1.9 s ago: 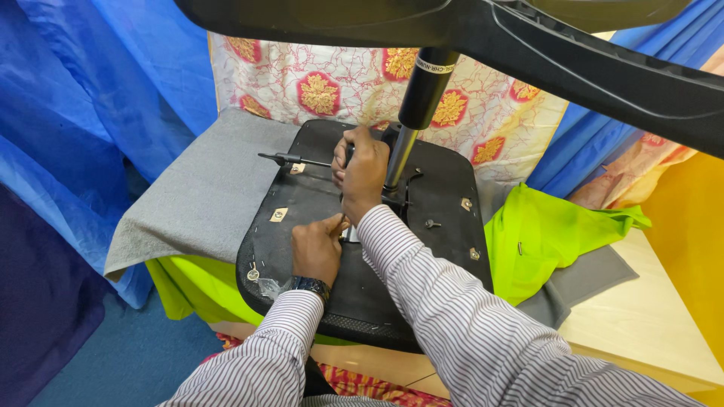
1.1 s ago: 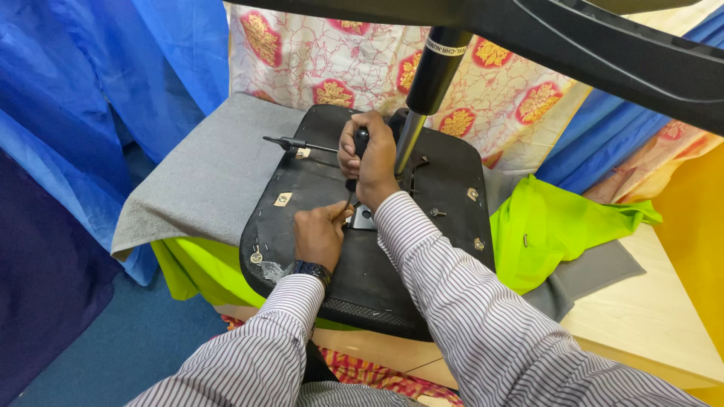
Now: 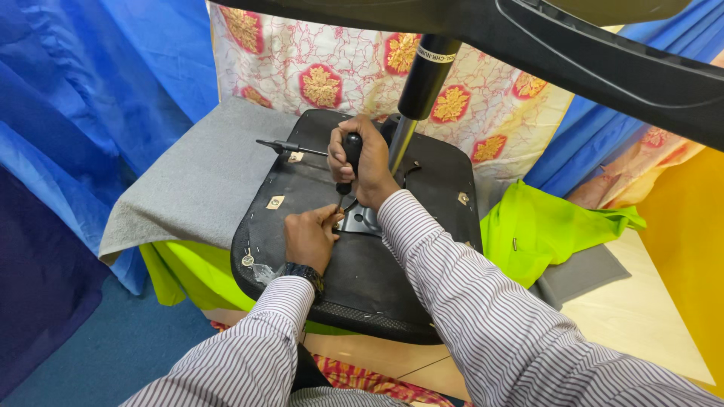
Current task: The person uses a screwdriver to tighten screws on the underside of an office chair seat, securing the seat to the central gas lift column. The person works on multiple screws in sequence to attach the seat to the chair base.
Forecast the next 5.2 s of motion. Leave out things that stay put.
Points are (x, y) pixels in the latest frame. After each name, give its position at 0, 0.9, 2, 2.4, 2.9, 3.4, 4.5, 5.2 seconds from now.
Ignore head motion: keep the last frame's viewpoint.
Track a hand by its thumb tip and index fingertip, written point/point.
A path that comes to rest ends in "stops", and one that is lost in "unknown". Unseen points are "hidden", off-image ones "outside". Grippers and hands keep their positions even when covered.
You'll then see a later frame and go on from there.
right hand: (347, 118)/(348, 156) (362, 119)/(354, 154) (363, 121)/(345, 152) (339, 122)/(331, 159) (351, 115)/(358, 151) (357, 119)/(357, 157) (361, 113)/(362, 150) (389, 122)/(370, 143)

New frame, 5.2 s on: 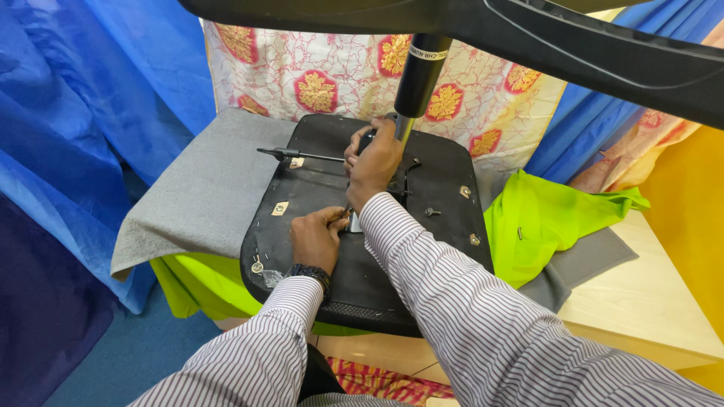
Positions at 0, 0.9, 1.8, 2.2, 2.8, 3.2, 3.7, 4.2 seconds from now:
black-handled screwdriver: (355, 172) (341, 165) (343, 175) (348, 171) (350, 172) (349, 173) (359, 171) (356, 176)
left hand: (343, 217)/(340, 206) (342, 217)/(339, 207) (344, 217)/(340, 211) (340, 217)/(338, 208) (340, 215)/(336, 205) (340, 215)/(337, 206) (328, 205)/(335, 199) (340, 213)/(340, 204)
right hand: (382, 119)/(364, 141) (350, 121)/(337, 154) (343, 113)/(343, 149) (352, 113)/(351, 146) (354, 115)/(354, 147) (352, 115)/(351, 148) (365, 113)/(363, 146) (360, 119)/(359, 153)

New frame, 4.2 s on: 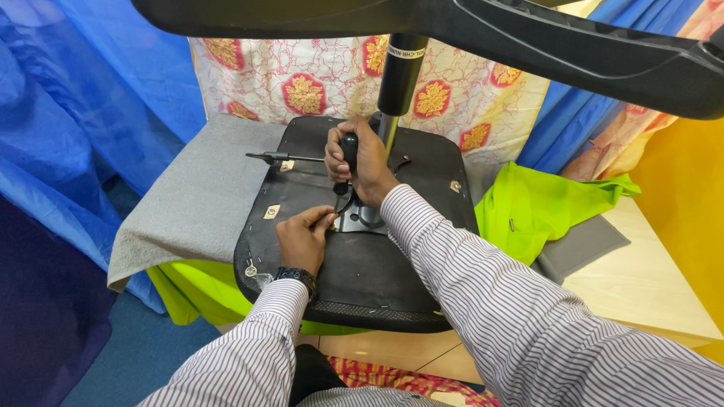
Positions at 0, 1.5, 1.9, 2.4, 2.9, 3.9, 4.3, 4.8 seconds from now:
black-handled screwdriver: (344, 177) (339, 179) (341, 181) (342, 181) (338, 179) (338, 175) (337, 180) (330, 182)
right hand: (345, 121)/(345, 155) (342, 122)/(344, 157) (335, 125)/(343, 156) (338, 123)/(346, 155) (329, 123)/(339, 154) (345, 123)/(338, 150) (331, 118)/(339, 152) (322, 122)/(332, 152)

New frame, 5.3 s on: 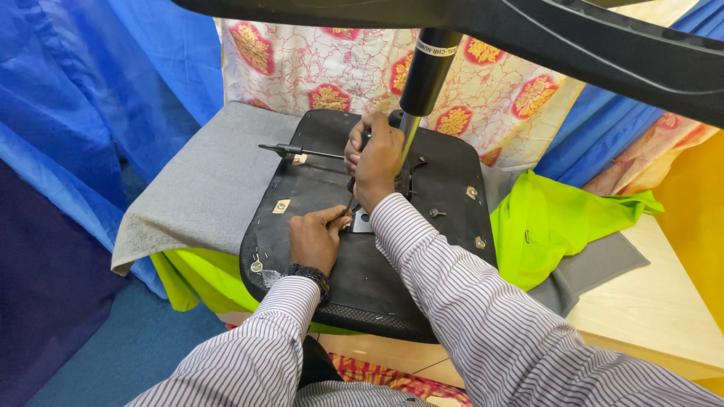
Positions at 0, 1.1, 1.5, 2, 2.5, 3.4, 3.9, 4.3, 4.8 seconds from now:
right hand: (371, 113)/(365, 144) (373, 104)/(367, 135) (353, 110)/(361, 146) (362, 108)/(359, 141) (344, 108)/(354, 145) (351, 102)/(361, 135) (340, 113)/(359, 144) (354, 107)/(338, 140) (345, 107)/(361, 142)

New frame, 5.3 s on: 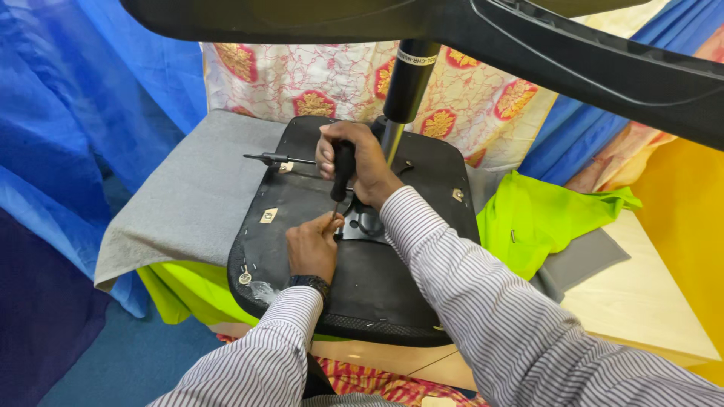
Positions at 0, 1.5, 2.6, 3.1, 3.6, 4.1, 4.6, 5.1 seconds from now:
right hand: (328, 124)/(337, 154) (342, 122)/(342, 155) (352, 113)/(360, 137) (324, 127)/(330, 155) (317, 136)/(334, 152) (316, 141)/(341, 155) (323, 141)/(335, 140) (321, 146)/(341, 137)

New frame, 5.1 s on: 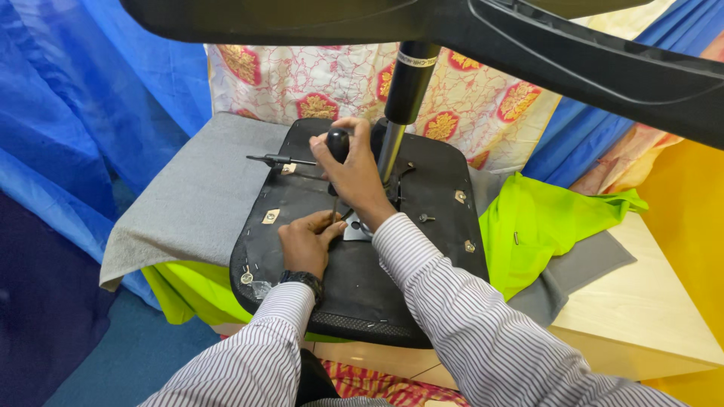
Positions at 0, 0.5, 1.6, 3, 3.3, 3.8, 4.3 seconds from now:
left hand: (341, 222)/(333, 210) (332, 215)/(331, 203) (331, 210)/(335, 201) (336, 215)/(330, 205) stops
right hand: (316, 142)/(336, 133) (316, 160)/(314, 109) (325, 155)/(323, 128) (329, 138)/(330, 118) (328, 130)/(316, 122) (332, 138)/(326, 113) (316, 138)/(323, 110)

